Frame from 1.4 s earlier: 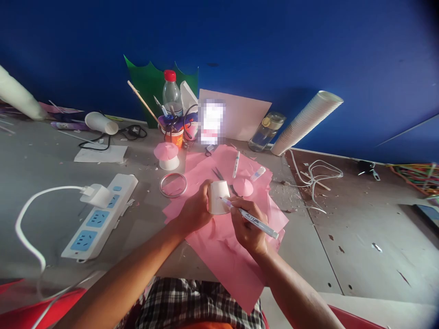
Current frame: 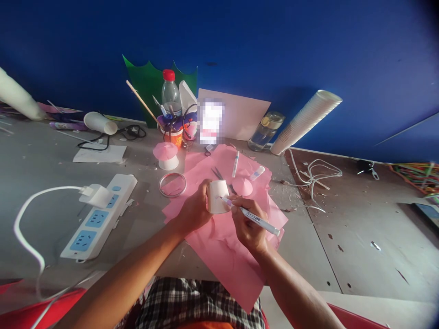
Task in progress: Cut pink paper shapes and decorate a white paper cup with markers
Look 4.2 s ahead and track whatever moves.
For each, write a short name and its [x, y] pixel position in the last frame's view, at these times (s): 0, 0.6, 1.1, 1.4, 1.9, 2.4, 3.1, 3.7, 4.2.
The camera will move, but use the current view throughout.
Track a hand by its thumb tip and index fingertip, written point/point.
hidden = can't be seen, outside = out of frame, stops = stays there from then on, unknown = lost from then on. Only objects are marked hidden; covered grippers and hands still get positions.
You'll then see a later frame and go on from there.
white acrylic marker with purple tip: [251, 216] [255, 215] [253, 214] [248, 217] [251, 217] [246, 218] [253, 210] [250, 215] [258, 210]

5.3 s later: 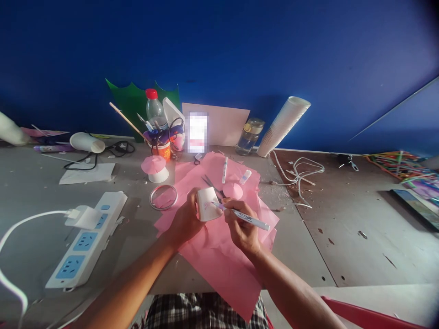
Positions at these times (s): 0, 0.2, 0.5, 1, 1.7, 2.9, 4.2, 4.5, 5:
right hand: [228, 209]/[225, 209] [227, 210]/[223, 210] [227, 209]/[224, 209] [226, 210]/[222, 210] [223, 214]/[219, 214] [223, 213]/[219, 212] [222, 214]/[217, 215] [222, 216]/[218, 216] [226, 216]/[220, 217]

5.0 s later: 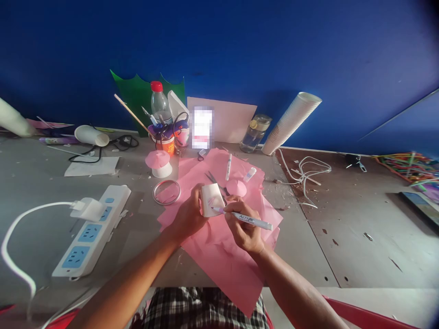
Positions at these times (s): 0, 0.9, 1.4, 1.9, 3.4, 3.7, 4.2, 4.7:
white acrylic marker with purple tip: [244, 218] [245, 213] [240, 219] [250, 209] [240, 219] [251, 210] [248, 208] [243, 217]
right hand: [230, 212]/[224, 214] [232, 206]/[229, 207] [226, 215]/[221, 217] [236, 204]/[233, 205] [226, 216]/[221, 218] [237, 203]/[234, 205] [235, 202]/[232, 203] [229, 211]/[225, 214]

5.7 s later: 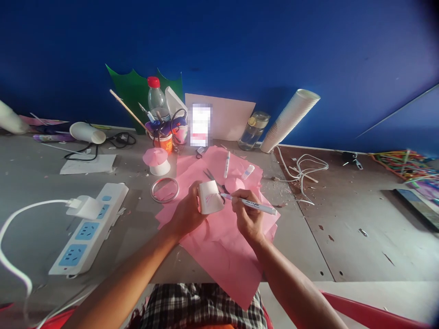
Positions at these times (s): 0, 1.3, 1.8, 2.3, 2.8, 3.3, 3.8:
white acrylic marker with purple tip: [248, 203] [247, 212] [250, 202] [247, 203] [241, 213] [252, 200] [249, 202]
right hand: [235, 197]/[232, 199] [232, 206]/[228, 208] [236, 196]/[233, 198] [235, 197]/[231, 199] [228, 209]/[224, 213] [238, 196]/[235, 198] [236, 198]/[232, 201]

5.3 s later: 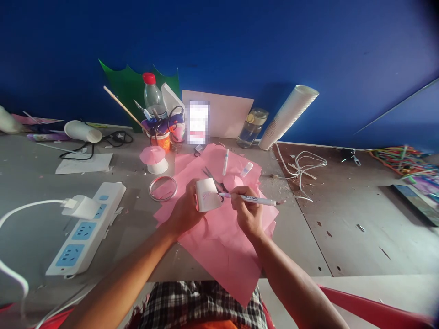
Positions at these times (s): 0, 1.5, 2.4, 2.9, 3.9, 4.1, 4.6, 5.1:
right hand: [234, 195]/[232, 198] [235, 196]/[232, 200] [237, 193]/[235, 198] [235, 197]/[234, 201] [237, 194]/[236, 199] [236, 195]/[234, 200] [242, 192]/[240, 197] [235, 195]/[234, 199]

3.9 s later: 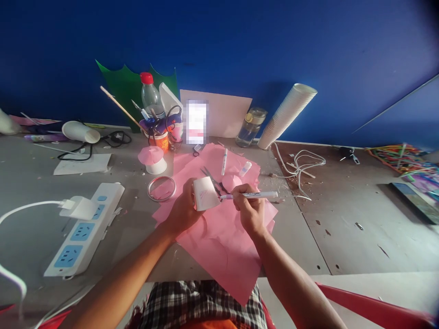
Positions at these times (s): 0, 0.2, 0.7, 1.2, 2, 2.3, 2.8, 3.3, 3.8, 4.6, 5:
right hand: [235, 193]/[234, 199] [234, 195]/[232, 200] [240, 192]/[238, 196] [233, 195]/[232, 199] [236, 191]/[236, 197] [235, 191]/[234, 196] [243, 189]/[241, 194] [245, 183]/[238, 176] [242, 190]/[229, 192] [235, 189]/[228, 197] [237, 191]/[229, 196]

